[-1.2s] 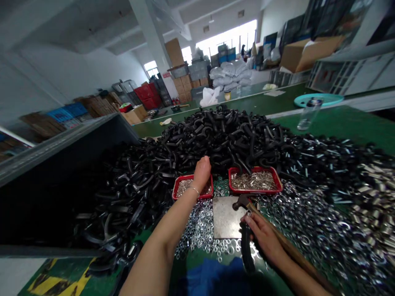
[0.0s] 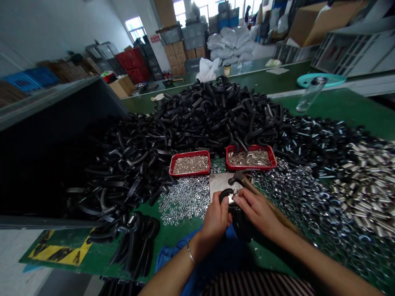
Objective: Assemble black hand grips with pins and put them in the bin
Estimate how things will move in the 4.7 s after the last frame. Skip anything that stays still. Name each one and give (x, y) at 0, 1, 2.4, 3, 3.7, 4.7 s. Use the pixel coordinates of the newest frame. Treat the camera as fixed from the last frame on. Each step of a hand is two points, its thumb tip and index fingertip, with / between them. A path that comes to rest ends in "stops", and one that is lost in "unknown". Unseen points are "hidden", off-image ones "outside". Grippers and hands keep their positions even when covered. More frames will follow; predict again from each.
black hand grip half: (241, 220) (231, 200) (228, 202) (228, 202) (229, 201) (238, 194)
black hand grip half: (224, 197) (231, 183) (217, 191) (219, 186) (226, 184) (226, 198)
wooden-handled hammer: (273, 210) (273, 210) (273, 210) (273, 210) (262, 223) (326, 201)
left hand: (226, 198)/(227, 197) (238, 190)/(228, 183) (209, 191)/(215, 193) (222, 185)/(222, 188) (227, 191)/(226, 191) (220, 192)/(218, 180)
right hand: (235, 198)/(240, 206) (247, 162)/(248, 162) (230, 175)/(231, 179) (228, 177)/(232, 178) (251, 201)/(256, 198) (298, 184)/(295, 179)

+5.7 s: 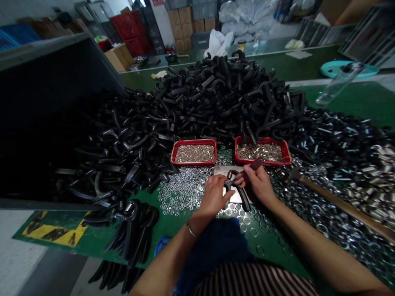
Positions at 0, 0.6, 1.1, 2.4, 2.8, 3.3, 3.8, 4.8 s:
red-handled screwdriver: (249, 169) (243, 172) (257, 153) hidden hidden (255, 176) stops
left hand: (233, 192)/(228, 179) (233, 193)/(228, 179) (231, 190)/(228, 176) (188, 151)/(189, 151) (197, 173)/(198, 171) (219, 181)/(221, 180) (229, 182)/(228, 183) (203, 155)/(204, 156)
right hand: (245, 166)/(244, 169) (234, 173)/(237, 172) (255, 157)/(248, 163) (199, 154)/(198, 154) (226, 164)/(226, 165) (232, 183)/(232, 184) (233, 184)/(232, 185) (326, 200)/(335, 204)

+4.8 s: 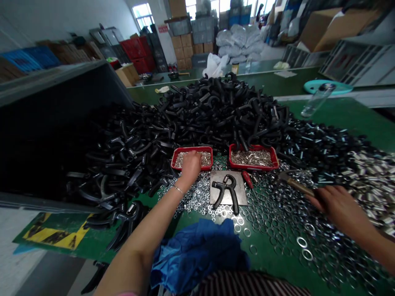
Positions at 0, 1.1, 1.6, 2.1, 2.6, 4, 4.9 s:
black hand grip half: (233, 196) (233, 196) (234, 197) (234, 198) (234, 197) (95, 232) hidden
black hand grip half: (220, 192) (221, 192) (221, 194) (222, 194) (225, 182) hidden hidden
wooden-handled hammer: (321, 200) (266, 203) (276, 210) (275, 203) (267, 177) hidden hidden
bunch of assembled black hand grips: (128, 225) (128, 225) (128, 225) (128, 225) (128, 225) (128, 225) (127, 237)
left hand: (200, 160)/(201, 160) (225, 172)/(227, 174) (227, 173)/(228, 175) (230, 179)/(228, 173) (229, 192)/(229, 188) (95, 245)/(94, 244) (105, 238)/(130, 239)
right hand: (310, 199)/(319, 203) (253, 194)/(257, 203) (264, 194)/(261, 202) (262, 191)/(265, 200) (248, 175)/(248, 175) (216, 225)/(210, 212) (131, 239)/(139, 219)

